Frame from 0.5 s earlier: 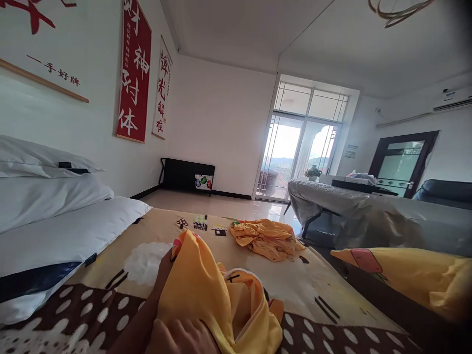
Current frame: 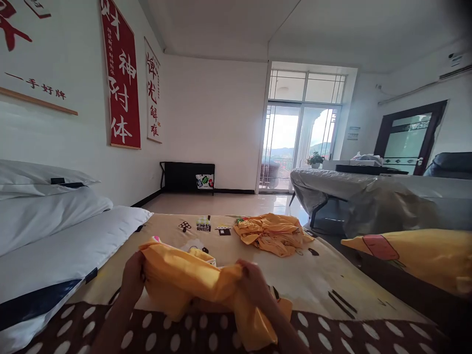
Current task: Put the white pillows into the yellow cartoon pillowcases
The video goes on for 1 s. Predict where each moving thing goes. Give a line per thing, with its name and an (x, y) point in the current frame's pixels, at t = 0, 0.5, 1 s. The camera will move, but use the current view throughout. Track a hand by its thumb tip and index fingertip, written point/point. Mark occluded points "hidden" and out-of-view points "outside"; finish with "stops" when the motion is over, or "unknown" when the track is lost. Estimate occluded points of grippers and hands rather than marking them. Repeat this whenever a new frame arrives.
yellow rabbit pillowcase: (206, 285) (220, 287) (232, 283)
left hand: (150, 253)/(152, 256) (164, 270)/(168, 272) (175, 280)/(171, 262)
right hand: (231, 272)/(229, 278) (264, 255)/(265, 241) (302, 238)/(297, 245)

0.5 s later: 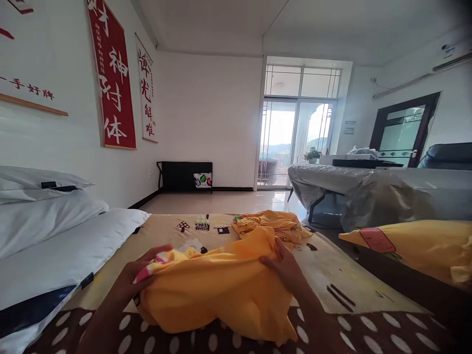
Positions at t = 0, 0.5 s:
yellow rabbit pillowcase: (218, 287) (230, 282)
left hand: (160, 272)/(164, 275) (172, 282)/(168, 263)
right hand: (262, 253)/(262, 239) (300, 234)/(295, 241)

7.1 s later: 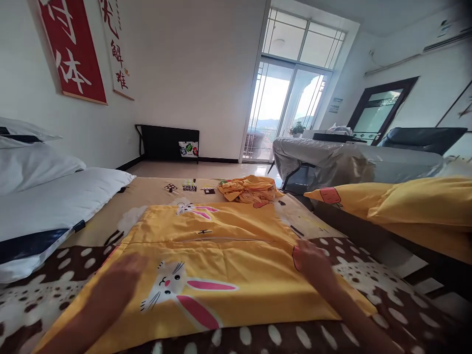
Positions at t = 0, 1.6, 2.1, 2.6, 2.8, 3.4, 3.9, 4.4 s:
yellow rabbit pillowcase: (214, 265) (221, 257) (218, 262) (210, 256) (210, 254) (210, 258) (208, 256) (207, 255)
left hand: (132, 278)/(148, 266) (194, 272)/(201, 255) (163, 242)/(167, 240) unknown
right hand: (298, 256)/(294, 252) (252, 267)/(246, 250) (254, 231)/(247, 226) (256, 215)/(255, 209) (270, 213)/(271, 209) (264, 209)/(264, 206) (223, 218)/(217, 212) (274, 219)/(273, 213)

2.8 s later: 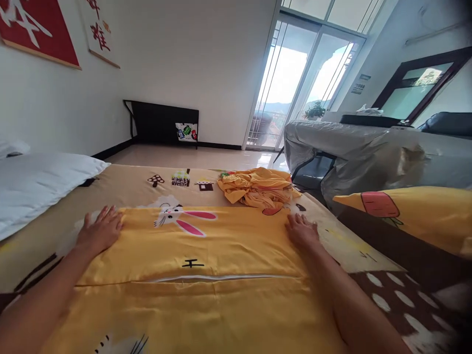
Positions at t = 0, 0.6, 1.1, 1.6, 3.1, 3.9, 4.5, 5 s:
yellow rabbit pillowcase: (199, 285) (200, 289) (195, 290) (194, 291) (197, 302) (200, 310) (203, 306) (215, 298)
left hand: (122, 220)/(124, 213) (144, 220)/(143, 211) (210, 235)/(213, 222) (113, 223)/(113, 214) (132, 252)/(135, 240) (222, 265)/(225, 250) (219, 276)/(223, 252) (216, 243)/(213, 221)
right hand: (287, 223)/(286, 217) (277, 216)/(277, 211) (221, 232)/(213, 220) (292, 233)/(290, 223) (273, 251)/(272, 239) (206, 312)/(202, 314) (216, 311)/(207, 302) (202, 347)/(208, 347)

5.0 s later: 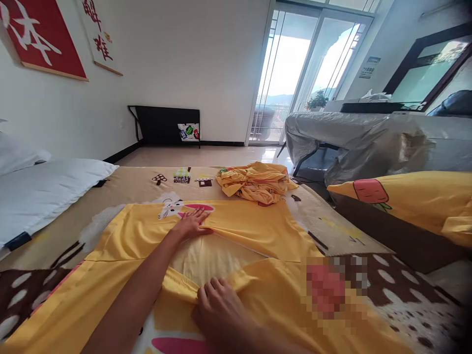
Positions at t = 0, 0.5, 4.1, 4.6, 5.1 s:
white pillow with navy stripe: (43, 197) (43, 197) hidden (333, 144) (290, 189)
left hand: (213, 231)/(210, 213) (214, 221)/(207, 207) (160, 215)/(156, 215) (192, 201)/(190, 180) (226, 209)/(219, 213)
right hand: (198, 310)/(202, 310) outside unknown

